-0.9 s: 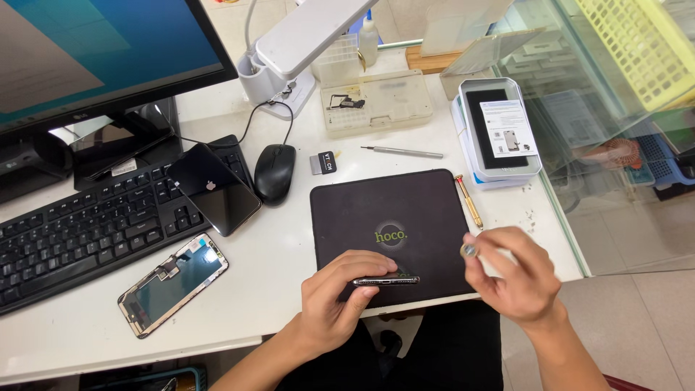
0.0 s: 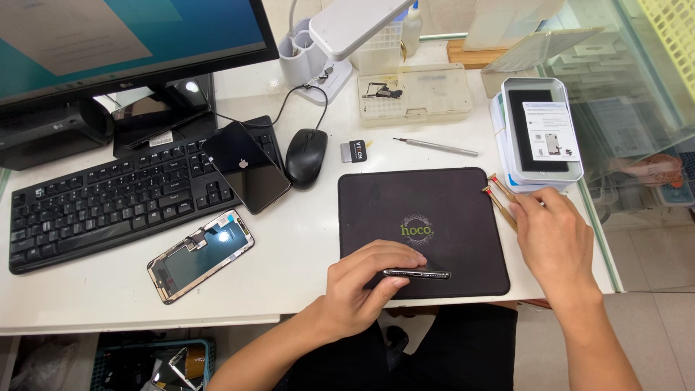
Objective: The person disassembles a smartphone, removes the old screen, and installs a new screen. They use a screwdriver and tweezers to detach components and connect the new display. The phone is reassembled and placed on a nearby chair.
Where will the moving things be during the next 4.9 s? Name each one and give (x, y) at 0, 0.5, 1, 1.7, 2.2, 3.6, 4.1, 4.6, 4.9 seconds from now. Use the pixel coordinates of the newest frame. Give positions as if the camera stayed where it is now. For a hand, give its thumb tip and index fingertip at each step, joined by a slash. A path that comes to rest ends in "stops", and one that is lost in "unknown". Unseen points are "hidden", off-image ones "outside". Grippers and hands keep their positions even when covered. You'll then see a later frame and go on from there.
black smartphone: (417, 273) (418, 272) (411, 268) (411, 266) (400, 265) (405, 265) (394, 262) stops
gold screwdriver with red band: (506, 192) (588, 261) (480, 253) (461, 270) hidden hidden hidden hidden hidden
left hand: (409, 276)/(412, 263) (410, 275)/(414, 261) (410, 275)/(414, 258) (410, 274)/(413, 258) (408, 273)/(408, 253) (408, 272)/(410, 255) (409, 268)/(408, 251) stops
right hand: (514, 206)/(518, 198) (552, 256)/(579, 223) (452, 261)/(516, 195) (441, 274)/(477, 220) (445, 293)/(447, 277) (458, 302)/(450, 287) (472, 298)/(431, 267) (447, 288)/(408, 249) (441, 280)/(406, 236)

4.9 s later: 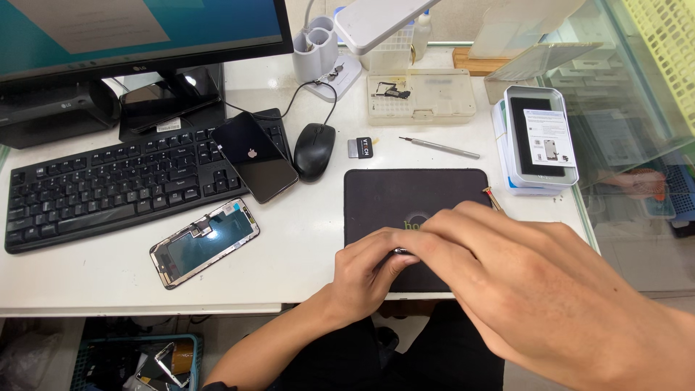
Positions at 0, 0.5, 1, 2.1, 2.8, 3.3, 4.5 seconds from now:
black smartphone: (404, 252) (409, 253) (418, 254) (410, 258) (431, 272) stops
gold screwdriver with red band: hidden hidden (481, 260) (521, 227) (457, 188) (458, 179) (484, 40)
clear plastic parts box lid: (420, 92) (420, 92) (420, 92) (420, 92) (420, 92) (420, 92) (428, 49)
left hand: (417, 256)/(415, 241) (419, 259)/(418, 243) (420, 262)/(420, 244) (420, 266)/(418, 248) (423, 278)/(425, 258) (426, 280)/(426, 260) (430, 285)/(427, 261)
right hand: (454, 269)/(421, 225) (440, 277)/(406, 203) (470, 285)/(440, 200) (432, 270)/(430, 252) (437, 187)/(444, 189) (440, 178)/(445, 176) (471, 46)/(471, 37)

